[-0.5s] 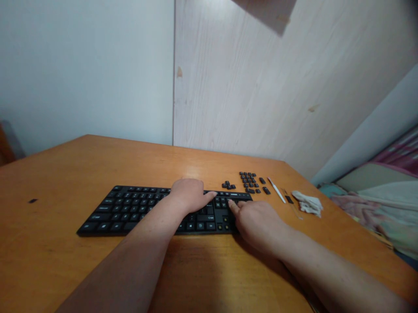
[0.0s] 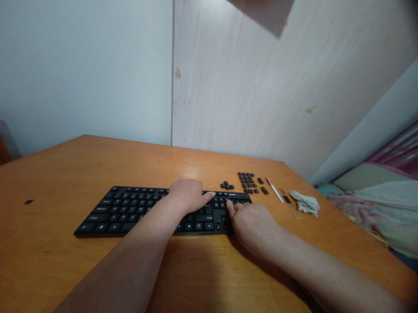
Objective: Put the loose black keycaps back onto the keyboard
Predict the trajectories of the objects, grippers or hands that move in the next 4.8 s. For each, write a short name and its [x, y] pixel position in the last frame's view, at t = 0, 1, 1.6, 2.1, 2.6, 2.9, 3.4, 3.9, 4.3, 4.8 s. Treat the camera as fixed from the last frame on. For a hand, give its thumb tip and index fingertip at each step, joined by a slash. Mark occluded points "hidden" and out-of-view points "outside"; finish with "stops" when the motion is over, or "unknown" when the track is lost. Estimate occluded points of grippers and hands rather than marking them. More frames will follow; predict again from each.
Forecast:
left hand: [215, 194]/[198, 195] [216, 194]/[199, 194] [217, 193]/[198, 194] [217, 195]/[198, 193] [213, 189]/[196, 192] [215, 192]/[203, 195] [214, 201]/[205, 196] [217, 203]/[205, 194] [220, 187]/[209, 184] [220, 183]/[218, 182]
right hand: [235, 218]/[227, 203] [240, 212]/[233, 210] [239, 210]/[232, 212] [243, 207]/[231, 207] [248, 199]/[239, 201] [251, 199]/[254, 204] [247, 208]/[257, 211] [245, 205]/[257, 213] [245, 200]/[255, 210] [246, 195]/[253, 209]

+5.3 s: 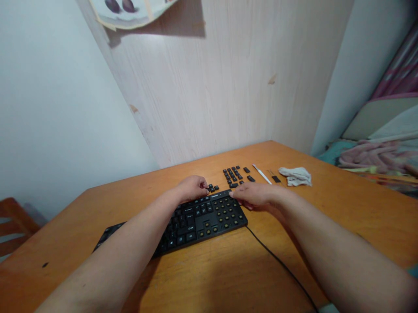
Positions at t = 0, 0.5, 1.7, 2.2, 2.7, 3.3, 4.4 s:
small black keycap: [207, 190] [207, 189] [199, 234] stops
left hand: [207, 194]/[206, 193] [207, 193]/[205, 194] [203, 237]/[202, 237] [203, 237]/[202, 234] [199, 234]/[202, 236] stops
right hand: [227, 195]/[241, 204] [228, 195]/[243, 204] [220, 225]/[221, 229] [216, 241]/[203, 242] [216, 241]/[202, 240] [217, 240]/[203, 240] [213, 244]/[213, 244]

